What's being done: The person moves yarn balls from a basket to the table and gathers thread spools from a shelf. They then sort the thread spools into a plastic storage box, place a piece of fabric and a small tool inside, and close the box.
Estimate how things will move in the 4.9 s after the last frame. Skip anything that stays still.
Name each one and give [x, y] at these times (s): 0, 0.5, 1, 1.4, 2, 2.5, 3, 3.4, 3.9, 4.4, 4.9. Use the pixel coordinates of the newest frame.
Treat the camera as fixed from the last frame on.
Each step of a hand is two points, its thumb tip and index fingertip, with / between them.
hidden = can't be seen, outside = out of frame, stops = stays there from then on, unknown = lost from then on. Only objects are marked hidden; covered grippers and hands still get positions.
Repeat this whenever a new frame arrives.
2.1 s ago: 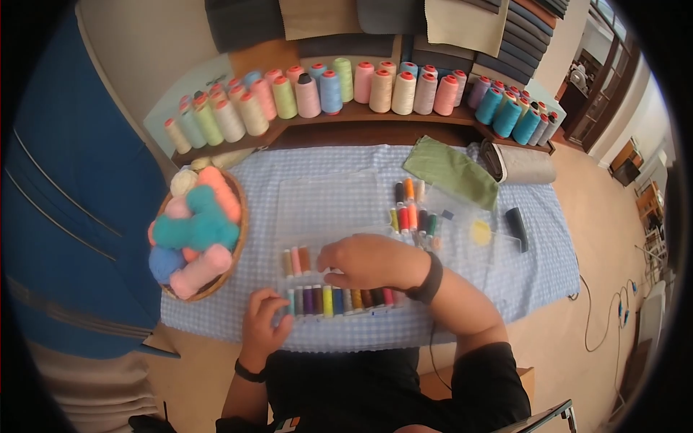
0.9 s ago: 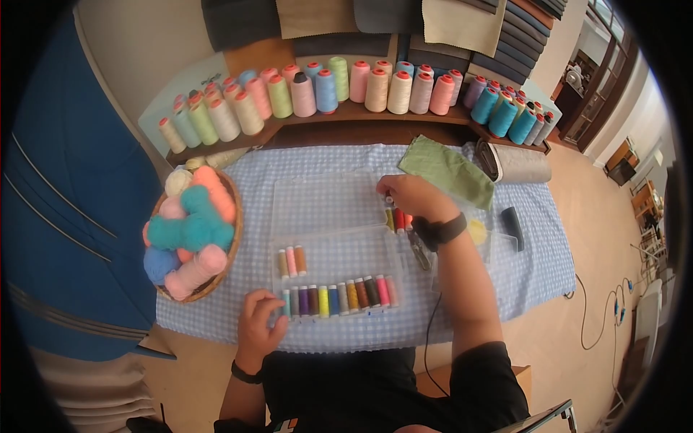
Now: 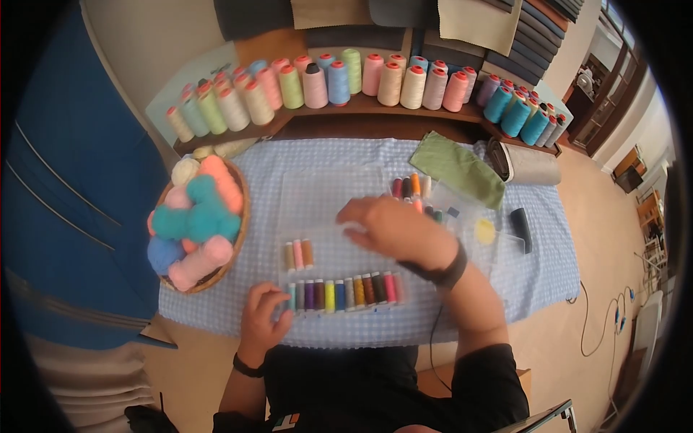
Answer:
clear plastic storage box: [335, 233] [335, 233] [335, 233] [335, 233] [337, 233] [319, 228] [319, 230] [318, 230] [321, 225] stops
orange-brown thread spool: [307, 252] [307, 250] [322, 256] [326, 250] [393, 178] [383, 183] [384, 196] stops
left hand: [288, 311]/[286, 297] [289, 311]/[286, 298] [289, 311]/[286, 298] [290, 311]/[287, 298] [300, 319]/[287, 312] [281, 306]/[274, 305] [283, 304]/[279, 299] stops
right hand: [351, 234]/[346, 224] [328, 281]/[309, 269] [329, 278]/[320, 270] [333, 270]/[326, 262] [401, 179]/[390, 175] [397, 186]/[377, 176] [387, 188]/[380, 185] [346, 228]/[343, 218] [347, 262]/[362, 257] [351, 268]/[362, 259] [357, 275]/[361, 267]

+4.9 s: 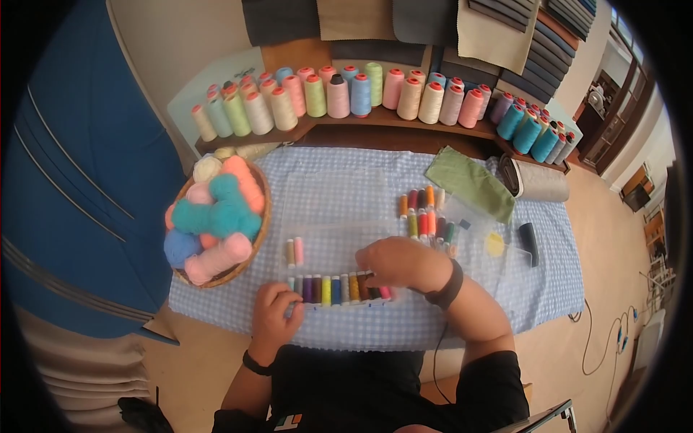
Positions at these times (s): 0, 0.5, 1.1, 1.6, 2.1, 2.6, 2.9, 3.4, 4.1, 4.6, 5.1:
hot pink thread spool: [384, 292] [384, 292] [384, 292] [385, 292] [385, 292] [426, 219] [416, 228] [408, 235] stops
dusty pink thread spool: [393, 292] hidden hidden hidden [396, 292] [439, 223] [431, 232] [422, 239] [429, 248] stops
right hand: [372, 279]/[376, 272] [373, 282]/[371, 280] [372, 285]/[370, 280] [368, 291]/[370, 283] [364, 285]/[369, 277] [415, 198]/[421, 189] [407, 214]/[411, 211] [399, 223]/[405, 217] [405, 233]/[408, 232] [415, 221]/[422, 222] [412, 217]/[409, 216]

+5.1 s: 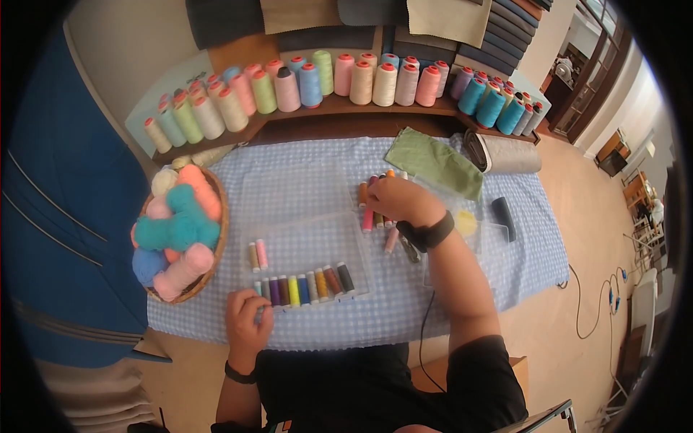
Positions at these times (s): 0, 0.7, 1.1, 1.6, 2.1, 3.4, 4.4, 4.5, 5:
brown thread spool: [332, 281] [332, 281] [332, 281] [332, 281] [333, 288] [366, 191] stops
charcoal thread spool: [344, 278] [344, 278] [344, 278] [344, 278] [345, 287] [376, 193] [380, 186] hidden hidden
right hand: [373, 204]/[370, 203] [334, 234]/[337, 230] [332, 274]/[336, 267] [329, 276]/[334, 264] [332, 280]/[333, 268] [374, 174]/[379, 175] [376, 178]/[375, 162] [377, 180]/[377, 168] [381, 184]/[379, 182]

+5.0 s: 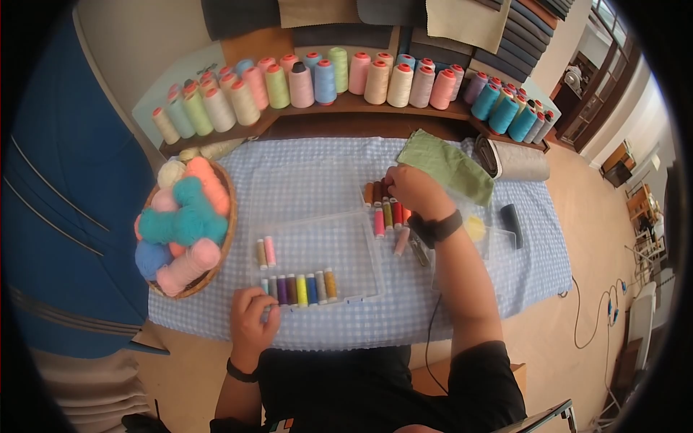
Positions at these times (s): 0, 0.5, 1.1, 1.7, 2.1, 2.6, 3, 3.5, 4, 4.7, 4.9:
golden yellow thread spool: [330, 284] [330, 284] [330, 284] [334, 290] [332, 291] [423, 197] [400, 234] [387, 227] [346, 235] [284, 240] [282, 246]
left hand: [274, 308]/[272, 303] [274, 308]/[272, 303] [275, 308]/[273, 303] [274, 308]/[272, 303] [274, 308]/[272, 303] [275, 308]/[273, 303] [275, 307]/[273, 302] [273, 308]/[269, 300] [285, 280]/[285, 262] [288, 251]/[282, 223] [281, 252]/[271, 229]
right hand: [393, 185]/[391, 183] [393, 192]/[389, 186] [333, 261]/[331, 252] [335, 281]/[329, 270] [329, 283]/[325, 271] [423, 187]/[427, 179] [399, 217]/[403, 214] [393, 207]/[393, 206] [357, 217]/[361, 212] [321, 273]/[319, 244] [317, 277]/[314, 261]

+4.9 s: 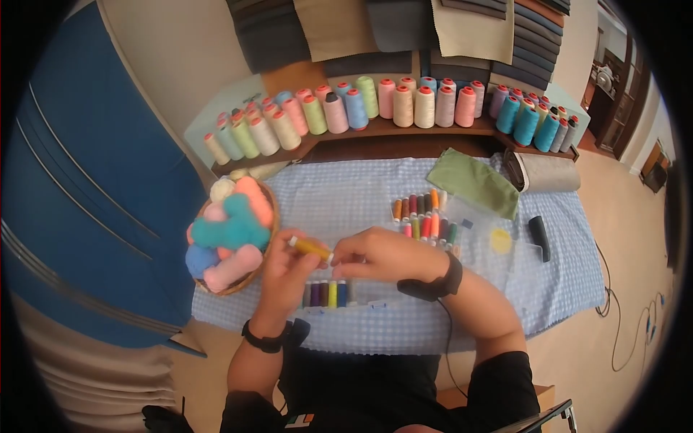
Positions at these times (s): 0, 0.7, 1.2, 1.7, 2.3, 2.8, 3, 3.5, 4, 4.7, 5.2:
golden yellow thread spool: [311, 249] [311, 260] [321, 263] [309, 281] [318, 295] [323, 298] [322, 299] [323, 297] [318, 297] [410, 217] [421, 248]
left hand: [310, 255]/[302, 235] [314, 270]/[303, 252] [325, 275]/[316, 258] [312, 288]/[305, 275] [318, 301]/[314, 291] [323, 305]/[318, 293] [324, 306]/[318, 294] [325, 304]/[319, 293] [324, 302]/[315, 292] [317, 311]/[309, 293] [316, 310]/[311, 295]
right hand: [336, 275]/[337, 263] [344, 257]/[334, 245] [346, 253]/[344, 248] [365, 234]/[373, 231] [519, 181]/[526, 178] [564, 223]/[568, 219] [567, 225]/[570, 219] [542, 191]/[554, 175] [332, 303]/[330, 292] [417, 212]/[417, 204] [421, 236]/[424, 234]

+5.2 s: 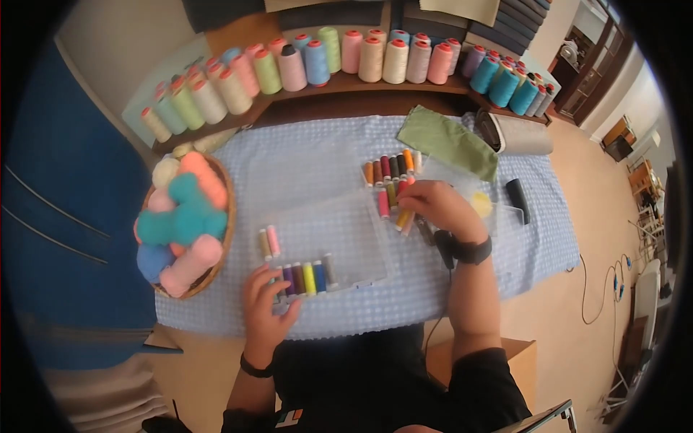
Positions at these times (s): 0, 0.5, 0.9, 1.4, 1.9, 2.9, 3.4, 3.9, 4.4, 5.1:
gray thread spool: [330, 270] [330, 270] [330, 270] [330, 270] [334, 269] [335, 272] [345, 241] [411, 195] [419, 219] [398, 215]
left hand: [294, 299]/[286, 285] [295, 301]/[289, 289] [295, 301]/[289, 291] [290, 305]/[285, 294] [317, 277]/[313, 262] [318, 279]/[313, 264] [318, 280]/[305, 266] [271, 256]/[269, 238] [219, 247]/[230, 230] [309, 261]/[297, 259]
right hand: [403, 204]/[406, 201] [397, 214]/[405, 211] [397, 201]/[401, 197] [333, 269]/[331, 256] [341, 276]/[332, 262] [341, 271]/[336, 268] [357, 238]/[355, 230] [414, 176]/[412, 172] [416, 204]/[418, 203] [344, 267]/[343, 261]

